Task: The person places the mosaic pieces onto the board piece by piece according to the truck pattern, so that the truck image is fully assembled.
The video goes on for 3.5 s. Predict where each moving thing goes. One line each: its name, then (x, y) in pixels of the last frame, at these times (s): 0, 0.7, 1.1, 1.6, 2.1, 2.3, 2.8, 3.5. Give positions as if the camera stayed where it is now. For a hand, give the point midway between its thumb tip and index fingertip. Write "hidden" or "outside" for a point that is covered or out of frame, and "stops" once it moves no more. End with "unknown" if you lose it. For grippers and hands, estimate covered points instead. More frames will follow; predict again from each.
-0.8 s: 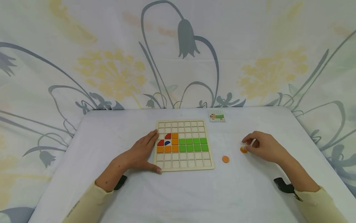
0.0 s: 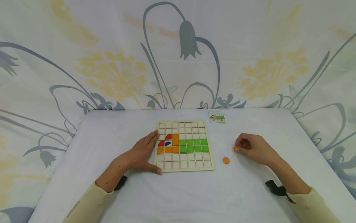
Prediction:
round orange mosaic piece: (236, 149) (206, 153) (199, 156) (199, 156) (199, 156) (199, 156) hidden hidden
round orange mosaic piece: (226, 160) (226, 160) (226, 160) (226, 160) (226, 160) (226, 160) (198, 157) (168, 156)
right hand: (237, 148) (209, 152) (202, 153) (206, 153) (223, 159) (224, 161) (198, 156) (170, 153)

